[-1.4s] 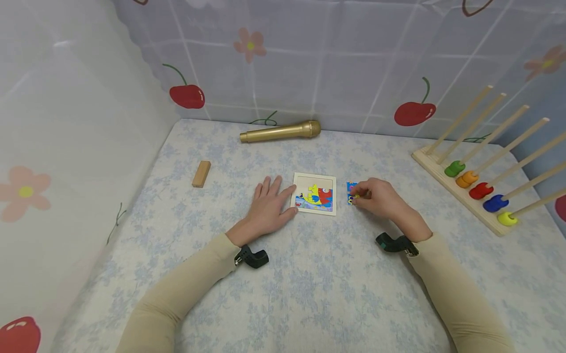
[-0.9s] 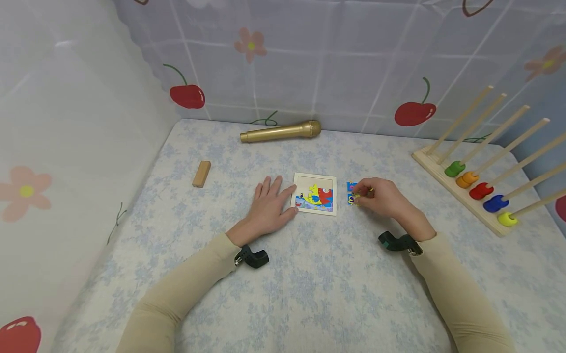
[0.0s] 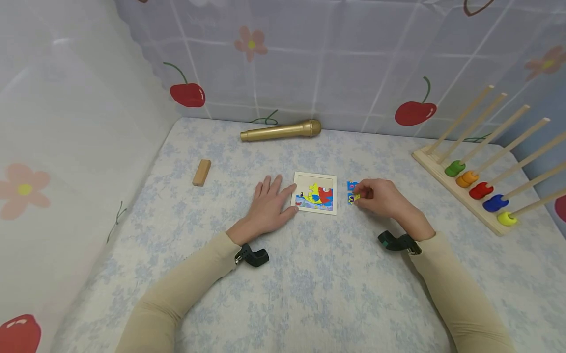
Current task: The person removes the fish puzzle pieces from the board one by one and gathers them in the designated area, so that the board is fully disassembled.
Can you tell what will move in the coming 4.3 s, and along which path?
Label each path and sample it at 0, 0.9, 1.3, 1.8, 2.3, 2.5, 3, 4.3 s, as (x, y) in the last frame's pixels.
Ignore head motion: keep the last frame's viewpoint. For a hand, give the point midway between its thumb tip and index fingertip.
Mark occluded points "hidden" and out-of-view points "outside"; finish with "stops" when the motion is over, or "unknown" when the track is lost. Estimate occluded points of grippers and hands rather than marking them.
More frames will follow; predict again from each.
yellow fish body puzzle piece: (315, 192) (315, 192) (315, 192) (313, 190) (314, 190) (315, 188) (316, 187) (371, 191)
right hand: (359, 199) (342, 190) (313, 187) (312, 191) (313, 191) (313, 191) (314, 193) (373, 193)

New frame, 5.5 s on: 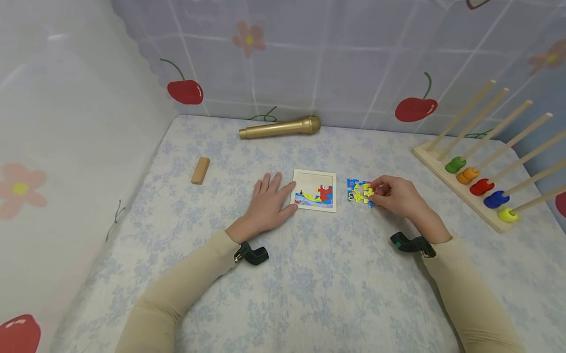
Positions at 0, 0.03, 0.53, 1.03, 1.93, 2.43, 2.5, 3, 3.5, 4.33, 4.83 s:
right hand: (373, 194) (373, 194) (374, 196) (374, 197) (373, 197) (366, 190) (360, 189) (326, 188) (324, 192) (325, 194) (328, 190)

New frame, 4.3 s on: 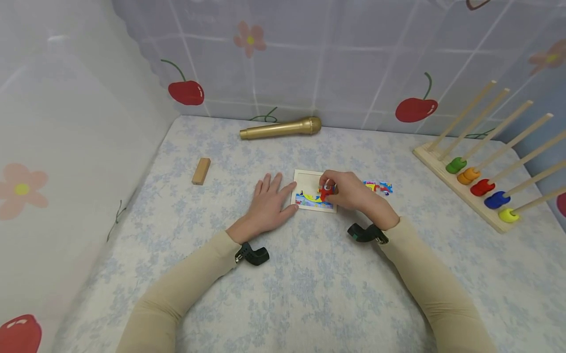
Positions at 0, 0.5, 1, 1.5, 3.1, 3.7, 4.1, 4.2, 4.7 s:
red and white fish tail puzzle piece: (328, 188) (330, 187) (351, 181) (391, 192) (384, 194) stops
right hand: (326, 194) (328, 190) (351, 180) (392, 193) (390, 199) (391, 200) (390, 200) (390, 200) (384, 198)

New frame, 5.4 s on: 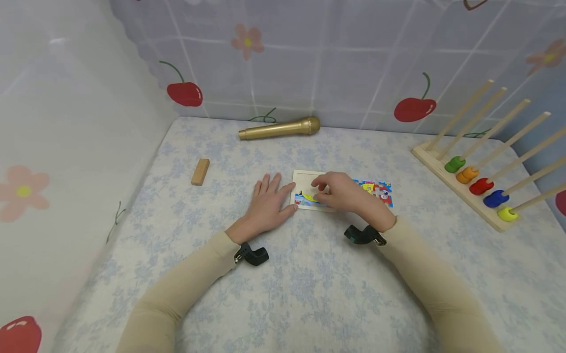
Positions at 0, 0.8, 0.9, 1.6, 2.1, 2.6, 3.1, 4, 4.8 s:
blue corner puzzle piece with fish mouth: (301, 198) (302, 196) (301, 196) (302, 195) (311, 190) (346, 194) (355, 206) stops
right hand: (316, 192) (301, 196) (301, 196) (302, 197) (311, 189) (347, 197) (358, 206) (358, 207) (360, 212)

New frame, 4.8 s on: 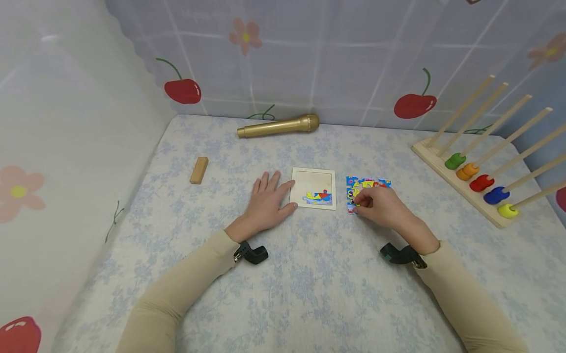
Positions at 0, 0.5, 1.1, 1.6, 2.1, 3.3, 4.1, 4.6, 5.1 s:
yellow and blue fish belly puzzle piece: (313, 197) (313, 197) (313, 197) (313, 197) (312, 197) (324, 191) (373, 203) (369, 206) (368, 207)
right hand: (359, 209) (359, 207) (341, 194) (313, 197) (313, 198) (328, 191) (375, 204) (375, 207) (375, 209)

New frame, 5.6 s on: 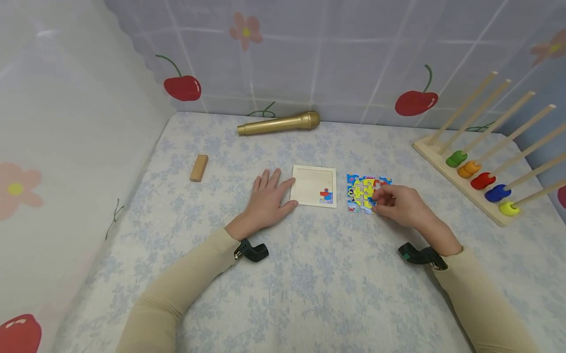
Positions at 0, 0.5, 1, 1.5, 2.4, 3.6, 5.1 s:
blue corner puzzle piece with red tab: (326, 195) (326, 195) (326, 195) (326, 195) (326, 194) (327, 194) (388, 199)
right hand: (377, 207) (376, 208) (377, 207) (378, 204) (326, 198) (325, 199) (386, 199)

